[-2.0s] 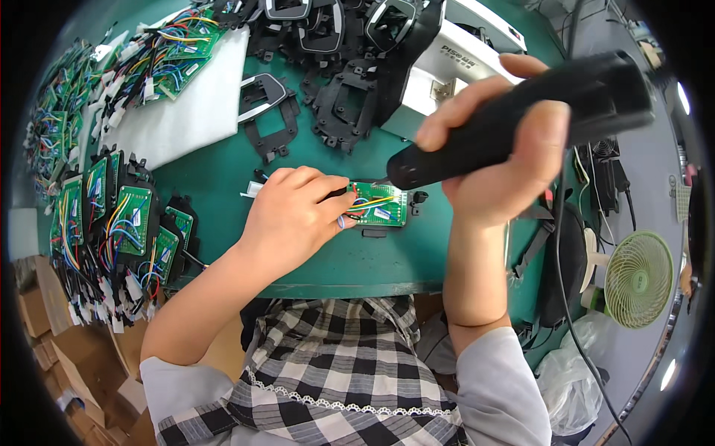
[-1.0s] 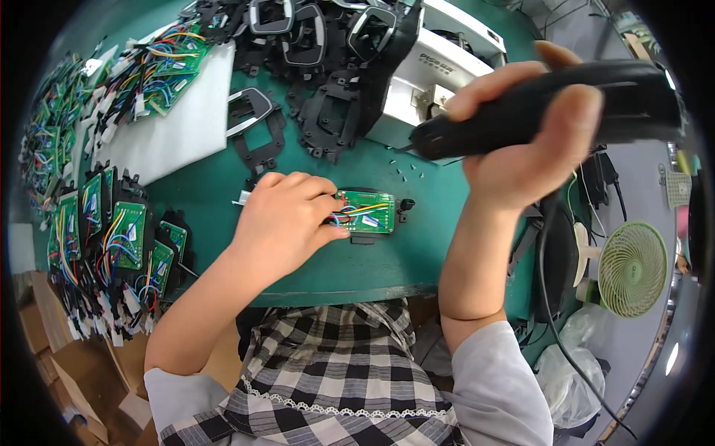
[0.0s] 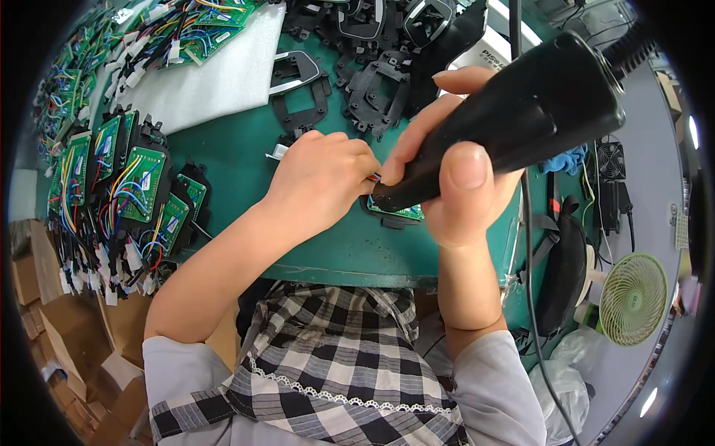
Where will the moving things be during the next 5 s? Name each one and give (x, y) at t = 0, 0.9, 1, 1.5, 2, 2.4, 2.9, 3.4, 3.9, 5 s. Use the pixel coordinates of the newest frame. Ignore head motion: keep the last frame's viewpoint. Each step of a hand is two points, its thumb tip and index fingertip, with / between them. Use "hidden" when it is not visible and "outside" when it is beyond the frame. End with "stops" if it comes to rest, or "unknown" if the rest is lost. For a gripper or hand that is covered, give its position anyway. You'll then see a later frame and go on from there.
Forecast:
black electric screwdriver: (503, 125) (511, 149) (541, 160) (538, 156) (534, 159) (553, 175) (560, 182) (547, 170) (597, 161) (581, 150)
wired circuit board in black frame: (391, 201) (392, 197) (394, 196) (64, 150) (60, 165) stops
black plastic frame with silver trim: (290, 72) (290, 72) (290, 72) (290, 72) (297, 67) (357, 150) (374, 206) stops
green circuit board with colored wires: hidden hidden hidden hidden hidden hidden hidden (237, 42) (333, 129) (364, 201)
left hand: (367, 184)/(366, 173) (372, 194)/(375, 168) (383, 205)/(392, 160) (68, 161)/(55, 162) (276, 87)/(267, 74) (356, 149)/(371, 133) (269, 31)/(295, 11) (218, 66)/(236, 26) (296, 168)/(329, 106) (342, 224)/(361, 179)
right hand: (483, 162)/(453, 71) (564, 160)/(507, 81) (614, 165)/(564, 90) (601, 150)/(560, 105) (593, 151)/(554, 107) (605, 170)/(577, 126) (610, 180)/(587, 140) (601, 168)/(574, 126) (652, 173)/(618, 116) (620, 148)/(579, 95)

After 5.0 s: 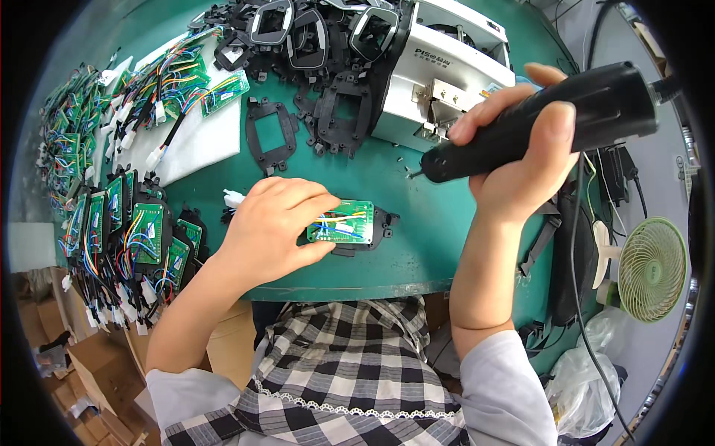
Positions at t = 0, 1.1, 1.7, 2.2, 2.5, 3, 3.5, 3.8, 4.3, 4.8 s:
black electric screwdriver: (531, 125) (483, 156) (558, 86) (496, 167) (498, 183) (496, 168) (556, 96) (568, 104) (553, 93) (451, 102)
black plastic frame with silver trim: (346, 227) (347, 230) (353, 226) (357, 215) (357, 215) (357, 216) (366, 218) stops
green circuit board with colored wires: (340, 222) (346, 226) (352, 224) (356, 213) (356, 213) (356, 214) (365, 216) stops
left hand: (323, 245)/(332, 202) (331, 249)/(343, 212) (330, 247)/(324, 202) (333, 240)/(329, 195) (333, 239)/(329, 195) (334, 241)/(331, 196) (342, 244)/(341, 210) (340, 243)/(342, 209) (341, 243)/(344, 210) (342, 242)/(348, 211)
right hand: (568, 108)/(522, 64) (441, 192)/(428, 111) (581, 50)/(554, 31) (501, 171)/(478, 111) (490, 199)/(477, 126) (522, 190)/(486, 115) (592, 59)/(560, 40) (620, 76)/(575, 45) (582, 57)/(558, 35) (440, 92)/(426, 48)

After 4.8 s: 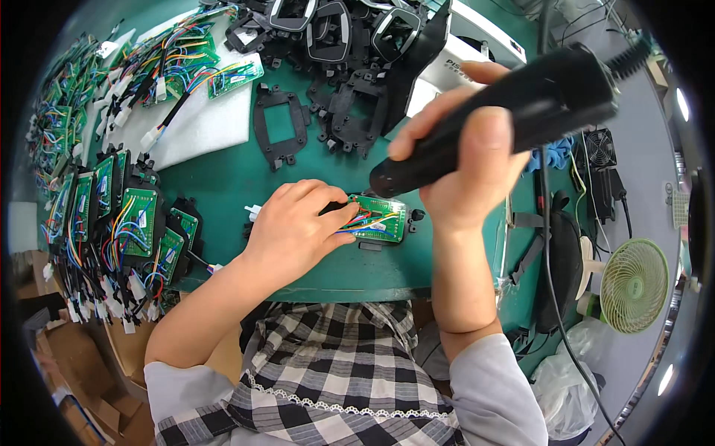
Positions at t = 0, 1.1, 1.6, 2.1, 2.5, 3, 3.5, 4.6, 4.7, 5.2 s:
black electric screwdriver: (492, 123) (598, 126) (583, 143) (456, 204) (504, 226) (427, 218) (419, 213) (506, 201) (505, 203) (492, 206)
black plastic frame with silver trim: (373, 221) (372, 222) (373, 221) (372, 221) (369, 224) (366, 221) (372, 223) (353, 212) stops
green circuit board with colored wires: (373, 219) (372, 220) (373, 218) (372, 219) (369, 222) (366, 219) (372, 221) (355, 209) stops
left hand: (344, 241)/(354, 210) (347, 228)/(349, 208) (344, 220)/(351, 205) (347, 219)/(352, 205) (365, 234)/(368, 204) (361, 250)/(363, 197) (361, 241)/(362, 193) (335, 243)/(334, 188) stops
right hand: (499, 117)/(466, 63) (630, 110)/(593, 75) (614, 124)/(576, 78) (481, 213)/(472, 104) (619, 253)/(557, 112) (467, 211)/(441, 119) (404, 238)/(417, 125) (511, 164)/(477, 142) (512, 168)/(478, 146) (501, 176)/(469, 158)

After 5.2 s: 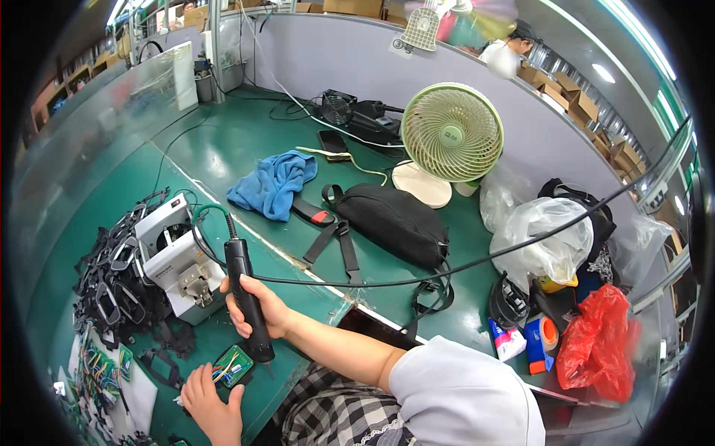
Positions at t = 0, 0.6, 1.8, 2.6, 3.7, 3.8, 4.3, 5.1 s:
black electric screwdriver: (248, 299) (247, 303) (293, 259) (237, 355) stops
right hand: (243, 274)/(223, 288) (236, 278)/(218, 293) (266, 238)/(278, 228) (262, 425)/(235, 408) outside outside outside outside

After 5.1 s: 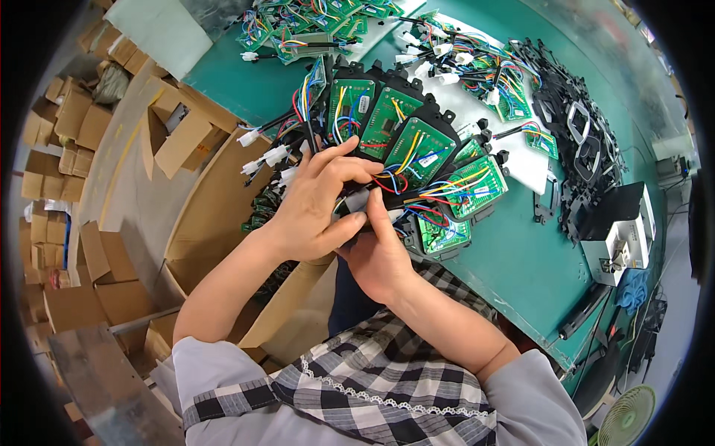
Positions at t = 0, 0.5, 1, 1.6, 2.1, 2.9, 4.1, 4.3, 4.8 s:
bunch of framed circuit boards with wires: (389, 158) (386, 155) (387, 149) (392, 143) (358, 153) (267, 144) (271, 215) (275, 214) (286, 213)
left hand: (353, 213)/(368, 169) (334, 145)/(301, 101) (321, 142)/(271, 93) (324, 157)/(280, 110) (297, 181)/(262, 142) (182, 251)/(160, 227) (239, 249)/(220, 256) (247, 247)/(228, 255) (248, 251)/(249, 248)
right hand: (381, 192)/(349, 188) (358, 187)/(347, 189) (349, 187)/(337, 182) (351, 181)/(342, 169) (326, 192)/(312, 190) (203, 275)/(206, 267) (242, 247)/(243, 248) (249, 245)/(251, 244) (267, 230)/(277, 227)

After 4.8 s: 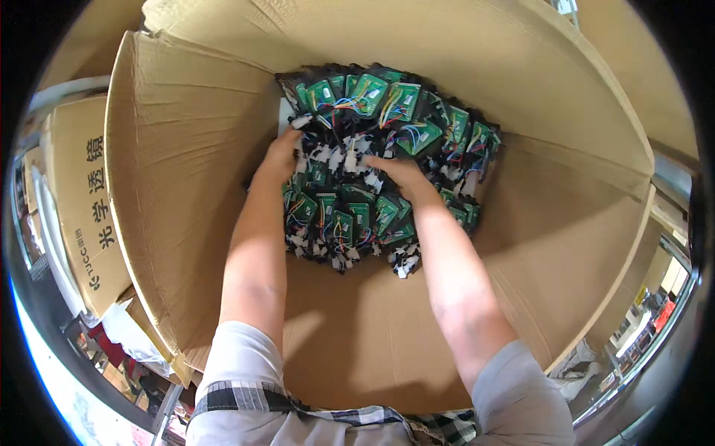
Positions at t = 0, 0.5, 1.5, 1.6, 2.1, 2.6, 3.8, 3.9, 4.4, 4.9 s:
left hand: (300, 131)/(302, 123) (278, 122)/(260, 122) (282, 234)/(293, 209) (305, 253)/(318, 228) (520, 395)/(541, 377) (549, 415)/(546, 411) (543, 428)/(542, 424) (542, 434)/(543, 430) (587, 399)/(598, 387) (590, 393)/(600, 382)
right hand: (367, 158)/(370, 156) (398, 217)/(414, 193) (429, 407)/(435, 388) (435, 430)/(444, 415) outside outside (514, 442)/(518, 438) (515, 443)/(519, 440) outside outside

